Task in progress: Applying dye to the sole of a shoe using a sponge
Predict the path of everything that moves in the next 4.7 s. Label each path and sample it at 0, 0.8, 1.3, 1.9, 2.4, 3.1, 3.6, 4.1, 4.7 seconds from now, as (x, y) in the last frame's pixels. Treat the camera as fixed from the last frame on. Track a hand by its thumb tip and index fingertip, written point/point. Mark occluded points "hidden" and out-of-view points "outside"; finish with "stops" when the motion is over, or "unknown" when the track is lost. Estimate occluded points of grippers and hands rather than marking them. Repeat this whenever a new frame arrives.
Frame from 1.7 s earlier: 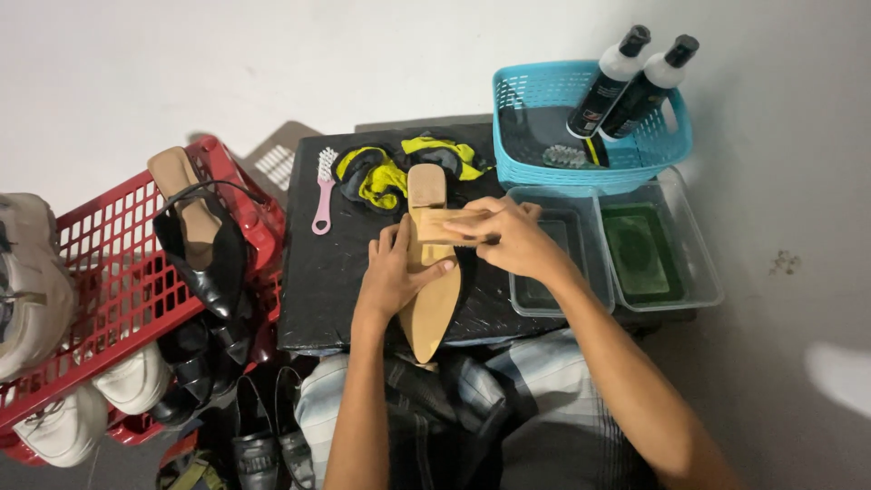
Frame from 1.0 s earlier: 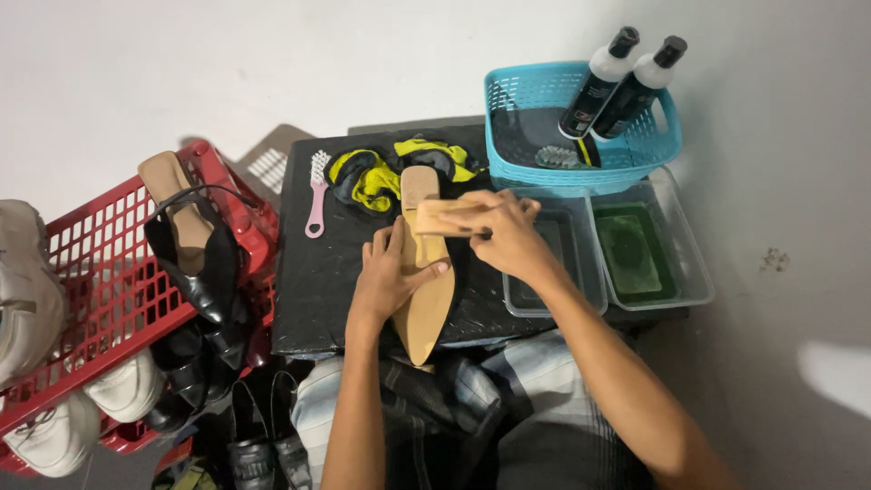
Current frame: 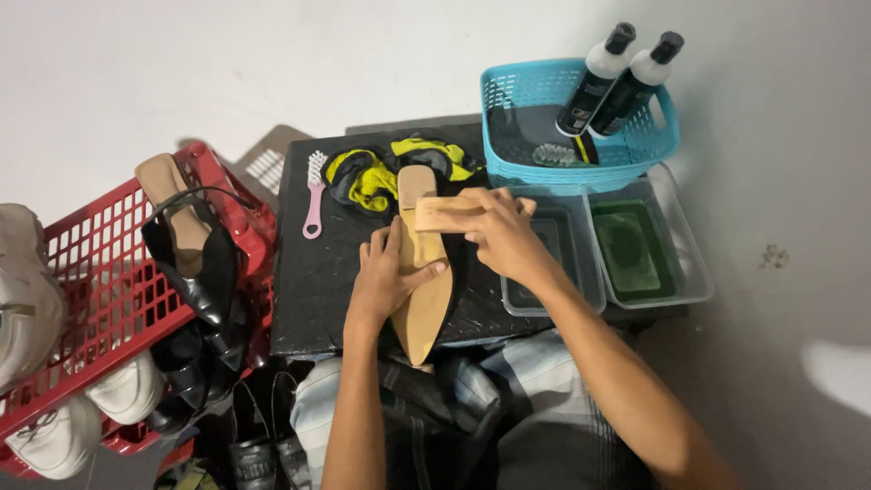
wooden shoe brush: (464, 214) (463, 209) (445, 205) (445, 216) (443, 219) (445, 218) (440, 226) (445, 222) (450, 216)
left hand: (446, 272)/(396, 218) (448, 273)/(396, 220) (450, 274)/(398, 218) (447, 268)/(380, 209) (446, 277)/(376, 211) (442, 276)/(399, 236) stops
right hand: (470, 242)/(443, 219) (467, 241)/(442, 223) (454, 215)/(429, 193) (462, 241)/(454, 228) (451, 237)/(444, 234) (450, 250)/(425, 220) (446, 259)/(419, 227) (446, 251)/(424, 218) (450, 243)/(434, 226)

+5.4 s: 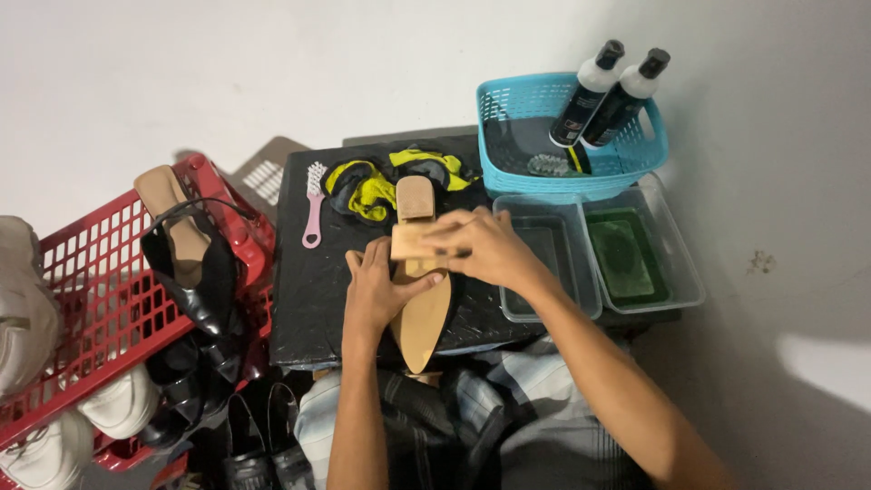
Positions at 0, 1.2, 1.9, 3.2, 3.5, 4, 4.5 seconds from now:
right hand: (439, 269)/(420, 247) (447, 250)/(429, 233) (438, 263)/(435, 260) (446, 260)/(431, 249) (446, 259)/(427, 246) (449, 254)/(428, 233) (448, 255)/(427, 230)

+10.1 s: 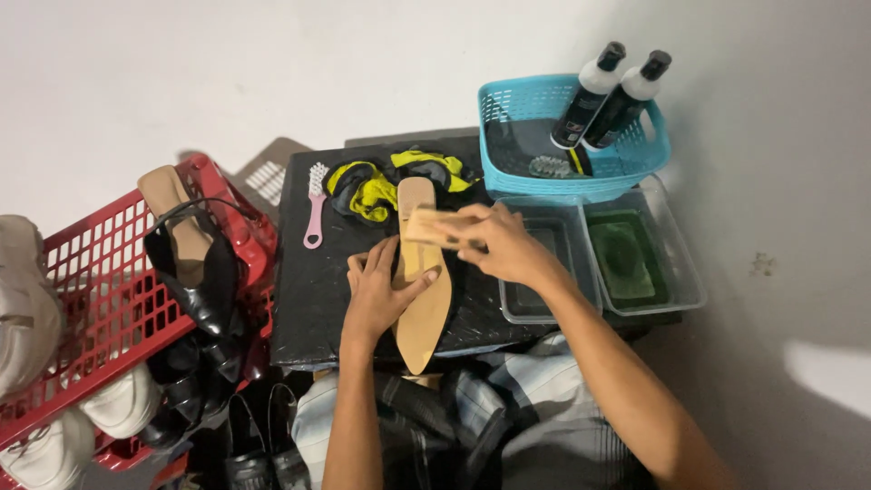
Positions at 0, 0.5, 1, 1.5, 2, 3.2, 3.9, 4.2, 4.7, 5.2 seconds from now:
right hand: (458, 259)/(444, 245) (457, 263)/(432, 237) (454, 261)/(425, 240) (458, 250)/(440, 234) (459, 262)/(434, 239) (456, 266)/(431, 237) (455, 268)/(430, 243) (457, 267)/(431, 237) (454, 263)/(435, 234) (455, 268)/(433, 243)

